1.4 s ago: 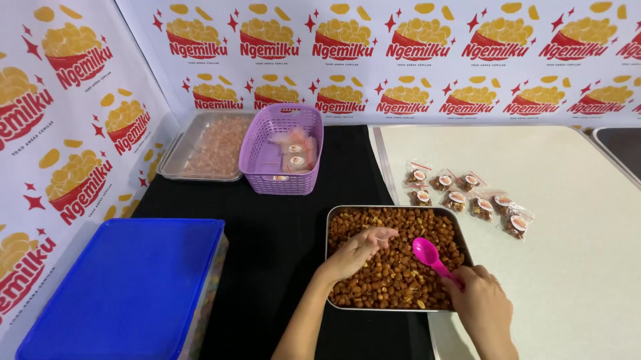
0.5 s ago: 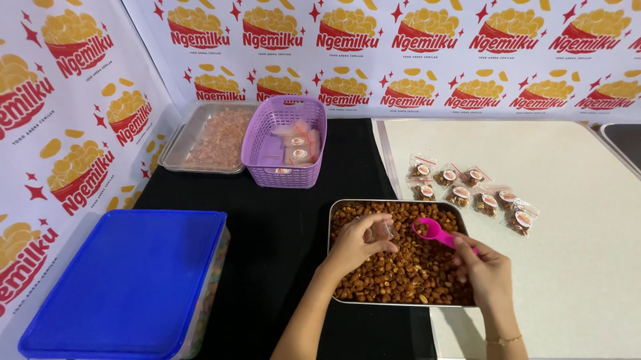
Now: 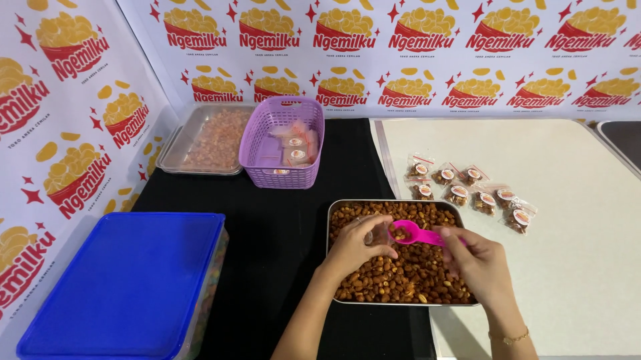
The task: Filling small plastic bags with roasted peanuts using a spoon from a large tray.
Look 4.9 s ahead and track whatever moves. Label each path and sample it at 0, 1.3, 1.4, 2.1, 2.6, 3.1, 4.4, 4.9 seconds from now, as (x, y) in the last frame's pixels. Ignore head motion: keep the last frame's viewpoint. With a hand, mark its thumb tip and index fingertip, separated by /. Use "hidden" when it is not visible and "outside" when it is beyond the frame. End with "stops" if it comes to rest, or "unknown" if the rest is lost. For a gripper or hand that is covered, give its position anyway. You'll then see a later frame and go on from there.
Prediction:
pink plastic spoon: (421, 236) (419, 223) (435, 220) (430, 242) (429, 226) (420, 220) (418, 219) (414, 220)
left hand: (395, 256)/(392, 218) (392, 243)/(388, 211) (390, 238)/(386, 209) (387, 236)/(378, 209) (391, 246)/(386, 213) (394, 244)/(386, 211) stops
right hand: (444, 233)/(432, 230) (428, 235)/(426, 219) (447, 228)/(444, 217) (453, 238)/(444, 241) (456, 219)/(446, 227) (445, 212)/(436, 212) (437, 221)/(433, 216) (430, 228)/(426, 215)

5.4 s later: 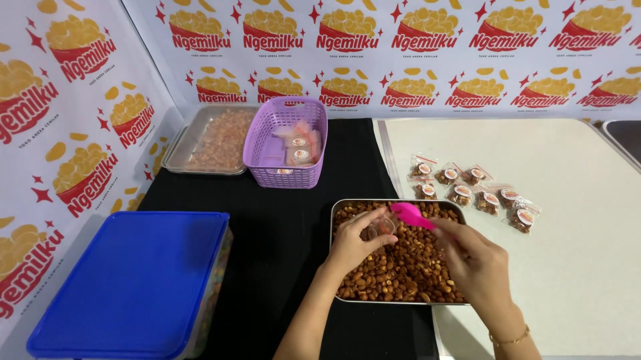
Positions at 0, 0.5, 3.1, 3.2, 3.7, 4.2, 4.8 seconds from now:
pink plastic spoon: (421, 221) (440, 264) (437, 269) (437, 269) hidden hidden (437, 266)
small clear zip bag: (382, 228) (366, 219) (366, 226) (368, 227) (376, 242) (390, 238) (351, 222)
left hand: (393, 240)/(385, 209) (355, 207)/(369, 194) (353, 212)/(374, 203) (357, 214)/(381, 207) (362, 223)/(392, 217) (384, 240)/(396, 226) (354, 212)/(364, 212)
right hand: (439, 238)/(433, 223) (454, 280)/(460, 264) unknown

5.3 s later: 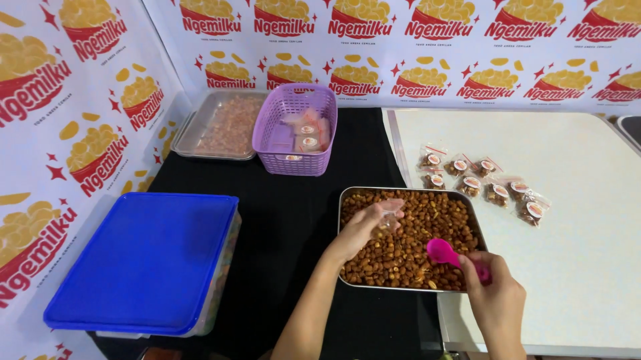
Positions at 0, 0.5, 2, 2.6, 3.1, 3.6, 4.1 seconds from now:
pink plastic spoon: (454, 258) (429, 238) (449, 236) (435, 235) (422, 232) (442, 240) (451, 239)
small clear zip bag: (387, 220) (394, 226) (388, 238) stops
left hand: (379, 206)/(403, 205) (395, 226)/(399, 214) (412, 255)/(394, 236) (413, 261)/(393, 233) (412, 253)/(394, 228) (404, 239)/(392, 225) (407, 250)/(393, 234)
right hand: (461, 263)/(469, 259) (440, 233)/(432, 238) (471, 233)/(457, 232) (457, 223)/(440, 227) (431, 232)/(426, 230) (457, 231)/(448, 235) (479, 230)/(461, 235)

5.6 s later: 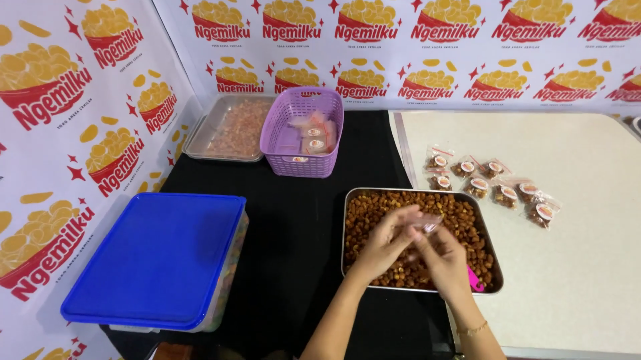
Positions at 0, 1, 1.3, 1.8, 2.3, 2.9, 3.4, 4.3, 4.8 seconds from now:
pink plastic spoon: (474, 279) (474, 279) (447, 251) (451, 253) (432, 240) (455, 228) (446, 231) (442, 232) (454, 254)
small clear zip bag: (423, 226) (405, 229) (377, 225) (386, 224) (399, 227) (405, 234) (404, 231) (404, 231) (380, 228)
left hand: (417, 234)/(422, 213) (416, 237)/(414, 220) (380, 221)/(393, 213) (380, 222)/(396, 216) (396, 228)/(400, 213) (409, 239)/(408, 218) (407, 237)/(408, 220) (406, 238)/(406, 217) (365, 219)/(390, 209)
right hand: (415, 240)/(411, 230) (414, 243)/(411, 232) (446, 249)/(453, 246) (463, 265)/(473, 268) (443, 239)/(441, 240) (482, 223)/(477, 227) (462, 235)/(465, 227) (459, 239)/(464, 232) (464, 260)/(469, 249)

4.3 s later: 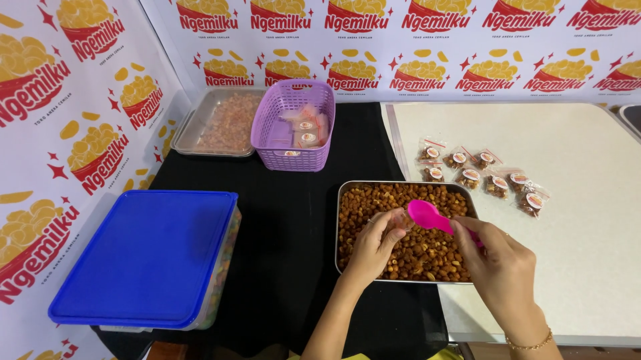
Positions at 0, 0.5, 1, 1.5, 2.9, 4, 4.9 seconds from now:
pink plastic spoon: (441, 223) (452, 245) (448, 252) (458, 251) stops
small clear zip bag: (400, 223) (375, 220) (384, 227) (403, 227) (411, 238) (410, 241) (486, 221)
left hand: (402, 230)/(402, 209) (361, 212)/(385, 201) (386, 219)/(394, 215) (398, 227)/(403, 213) (409, 233)/(411, 228) (407, 232)/(404, 234) (393, 223)/(396, 226)
right hand: (455, 229)/(460, 222) (460, 250)/(464, 239) (459, 271)/(462, 265) (409, 234)/(407, 226) (418, 233)/(415, 230) (413, 241)/(413, 237) (507, 206)/(509, 210)

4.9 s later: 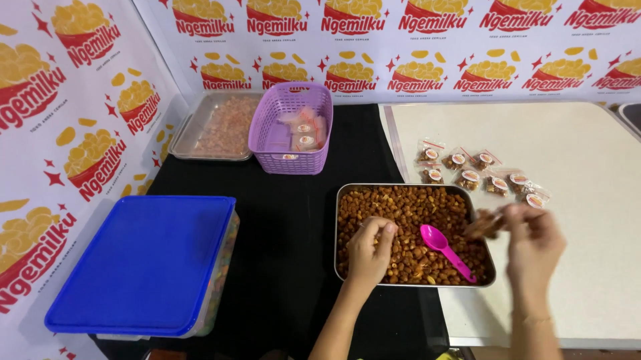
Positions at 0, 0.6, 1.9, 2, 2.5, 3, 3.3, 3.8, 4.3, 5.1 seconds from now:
small clear zip bag: (486, 224) (509, 203) (498, 197) stops
small clear zip bag: hidden hidden hidden hidden hidden (409, 223) (412, 228) (418, 238) (417, 260) (421, 254)
left hand: (391, 227)/(394, 230) (405, 232)/(405, 235) (306, 102)/(318, 122) (303, 98)/(314, 125) (303, 120)/(303, 113) (409, 229)/(413, 231) (417, 244)/(422, 237) (420, 232)/(433, 225) (421, 242)/(416, 247) (438, 258)/(433, 244)
right hand: (506, 209)/(508, 212) (495, 216)/(489, 222) (500, 228)/(496, 226) (498, 229)/(493, 227) (503, 227)/(502, 224) (423, 236)/(420, 225) (417, 241)/(416, 237) (432, 242)/(425, 238) (428, 253)/(427, 246) (421, 255)/(420, 248)

